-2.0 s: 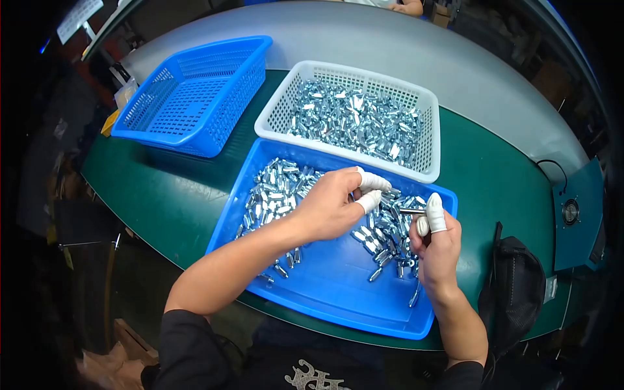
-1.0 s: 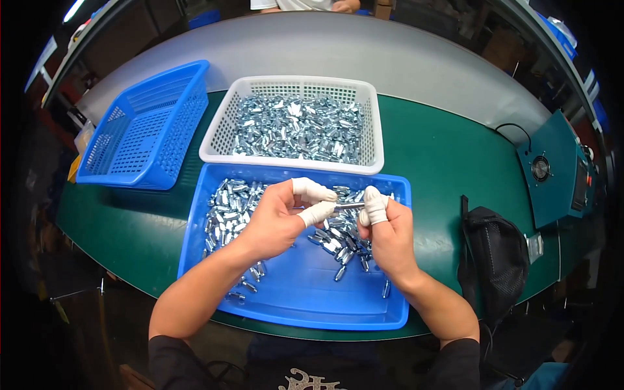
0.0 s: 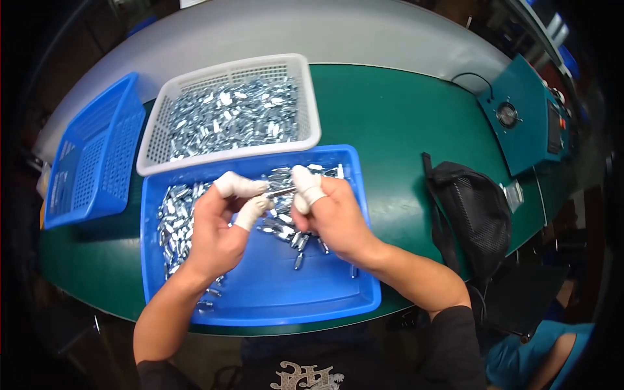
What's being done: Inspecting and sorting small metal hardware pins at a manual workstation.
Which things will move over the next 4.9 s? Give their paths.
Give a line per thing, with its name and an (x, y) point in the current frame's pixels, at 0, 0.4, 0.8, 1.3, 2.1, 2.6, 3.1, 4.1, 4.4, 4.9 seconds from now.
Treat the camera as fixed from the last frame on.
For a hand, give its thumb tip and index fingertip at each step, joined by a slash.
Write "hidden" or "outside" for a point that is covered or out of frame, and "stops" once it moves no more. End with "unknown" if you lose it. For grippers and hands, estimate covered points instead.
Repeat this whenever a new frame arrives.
steel gauge rod: (283, 191) (282, 192) (293, 190) (306, 174) hidden hidden hidden (260, 165) (260, 173) (264, 181)
small silver pin: (261, 196) (266, 196) (277, 194) hidden hidden hidden hidden hidden hidden hidden
small silver pin: hidden hidden hidden hidden hidden hidden (259, 175) (232, 173) (232, 181) (253, 188)
left hand: (260, 202)/(259, 191) (280, 210)/(268, 172) (272, 204)/(271, 187) (263, 194)/(253, 184) (265, 197)/(260, 194) (267, 196)/(259, 193) (255, 185)/(252, 178) (238, 186)/(233, 161) (240, 191)/(237, 175) (252, 198)/(249, 182)
right hand: (296, 173)/(299, 215) (297, 165)/(299, 211) (301, 164)/(306, 205) (326, 152)/(313, 189) (535, 356)/(493, 359) unknown

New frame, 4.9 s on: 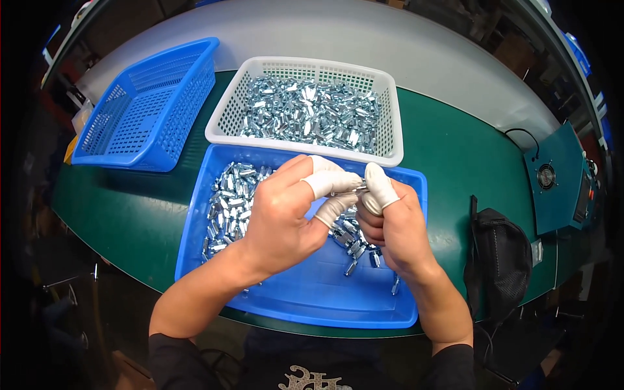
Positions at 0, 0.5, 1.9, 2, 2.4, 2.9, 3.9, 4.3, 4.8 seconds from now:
steel gauge rod: (363, 187) hidden (385, 170) (383, 171) (371, 179) (373, 175) (379, 167) (379, 167) (380, 173)
small silver pin: hidden hidden (355, 168) (352, 171) (344, 184) (354, 198) (333, 154) hidden hidden
left hand: (346, 199)/(353, 184) (355, 204)/(359, 184) (352, 182)/(348, 163) (358, 182)/(353, 158) (351, 193)/(350, 178) (342, 202)/(349, 189) (332, 164)/(332, 145) (328, 226)/(336, 217) (340, 182)/(337, 164)
right hand: (372, 167)/(365, 202) (369, 169)/(350, 203) (412, 156)/(401, 186) (410, 156)/(400, 188) (396, 159)/(384, 189) (368, 171)/(361, 205) (393, 157)/(399, 196) (400, 154)/(402, 196) (405, 157)/(392, 193)

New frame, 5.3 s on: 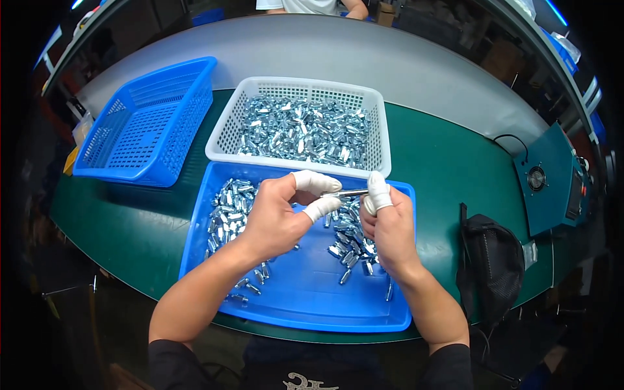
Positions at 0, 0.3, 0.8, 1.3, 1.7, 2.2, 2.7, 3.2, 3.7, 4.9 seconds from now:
steel gauge rod: (354, 192) (344, 200) (343, 198) (368, 179) (376, 182) (375, 182) (362, 190) (357, 206) (368, 197) (378, 172)
small silver pin: hidden hidden hidden hidden (327, 190) (345, 184) (339, 191) (343, 208) (358, 200) hidden
left hand: (336, 205)/(336, 189) (332, 213)/(338, 202) (333, 206)/(329, 203) (325, 212)/(317, 197) (329, 199)/(329, 188) (340, 191)/(345, 179) (340, 200)/(344, 186) (346, 214)/(349, 201) (350, 207)/(345, 203) (339, 261)/(351, 255)
right hand: (377, 175)/(372, 208) (352, 185)/(355, 221) (355, 182)/(353, 216) (391, 168)/(381, 199) (398, 168)/(379, 192) (395, 171)/(381, 196) (384, 175)/(372, 203) (376, 188)/(370, 217) (382, 182)/(377, 214) (404, 166)/(387, 191)

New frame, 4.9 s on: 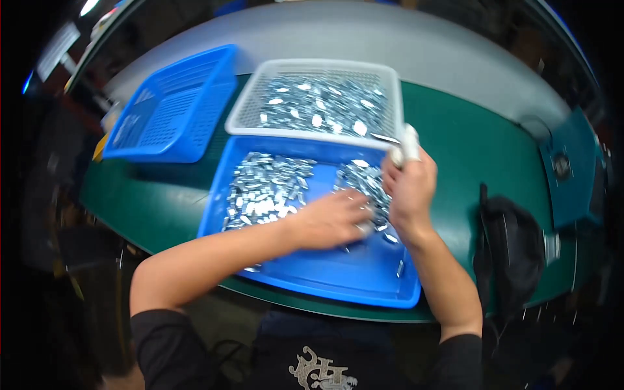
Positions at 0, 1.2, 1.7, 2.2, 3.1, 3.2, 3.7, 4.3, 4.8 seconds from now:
steel gauge rod: (387, 138) (398, 133) (404, 137) (394, 142) (372, 154) (369, 153) (370, 154) (375, 154) (367, 156)
left hand: (353, 232)/(366, 226) (359, 235)/(365, 220) (356, 234)/(362, 230) (251, 266)/(219, 247) (248, 230)/(243, 221) (265, 225)/(259, 216) (278, 265)/(256, 254) (323, 222)/(301, 218) (321, 179)/(302, 177)
right hand: (413, 133)/(397, 158) (432, 127)/(407, 157) (435, 126)/(406, 156) (422, 129)/(402, 163) (403, 141)/(380, 169) (397, 143)/(377, 170) (396, 140)/(381, 170) (400, 142)/(384, 170) (391, 140)/(379, 173)

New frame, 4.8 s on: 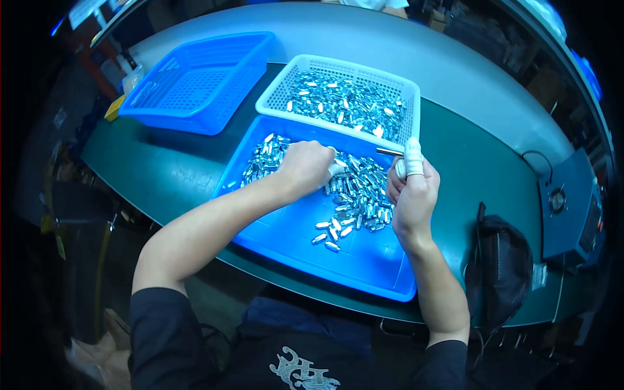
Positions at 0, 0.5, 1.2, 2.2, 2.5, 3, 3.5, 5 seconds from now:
steel gauge rod: (390, 152) (393, 153) (398, 149) (384, 157) (381, 165) (389, 161) (388, 163) (381, 151)
left hand: (337, 172)/(318, 167) (328, 244)/(338, 238) (369, 170)/(370, 156) (369, 166)/(370, 153) (371, 175)/(376, 160) (378, 166)/(374, 162) (370, 168)/(375, 153) (347, 161)/(356, 146)
right hand: (414, 142)/(399, 169) (418, 143)/(406, 176) (422, 140)/(409, 169) (405, 146)/(398, 178) (394, 151)/(388, 183) (402, 147)/(390, 174) (393, 151)/(391, 179) (393, 148)/(390, 173)

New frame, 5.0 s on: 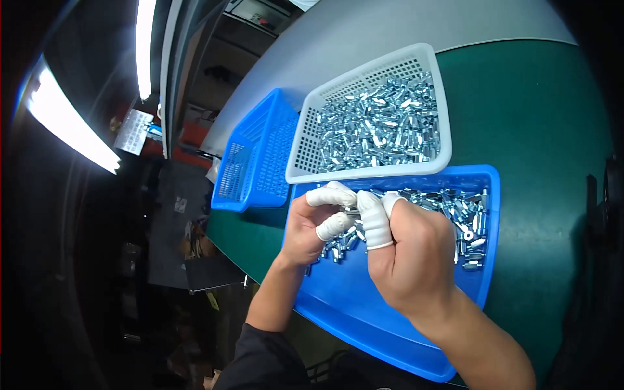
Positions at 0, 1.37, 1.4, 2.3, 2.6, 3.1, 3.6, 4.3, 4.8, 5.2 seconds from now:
steel gauge rod: (355, 212) hidden hidden (402, 193) (400, 196) (393, 208) (396, 214) (403, 207) (410, 192) hidden
small silver pin: (347, 210) (360, 226) (362, 228) hidden hidden hidden hidden hidden hidden hidden
small silver pin: hidden hidden hidden hidden (372, 195) (370, 214) (372, 219) (380, 209) hidden hidden
left hand: (348, 223)/(350, 202) (367, 242)/(354, 211) (367, 242)/(356, 217) (392, 209)/(393, 198) (373, 205)/(372, 191) (371, 221)/(372, 201) (374, 227)/(382, 213) (371, 220)/(378, 206) (335, 173)/(318, 145) (379, 201)/(381, 187)
right hand: (371, 200)/(387, 229) (401, 189)/(384, 234) (400, 189)/(383, 234) (418, 170)/(421, 219) (418, 171)/(412, 217) (405, 184)/(411, 226) (406, 190)/(413, 234) (408, 184)/(414, 229) (427, 169)/(418, 209) unknown

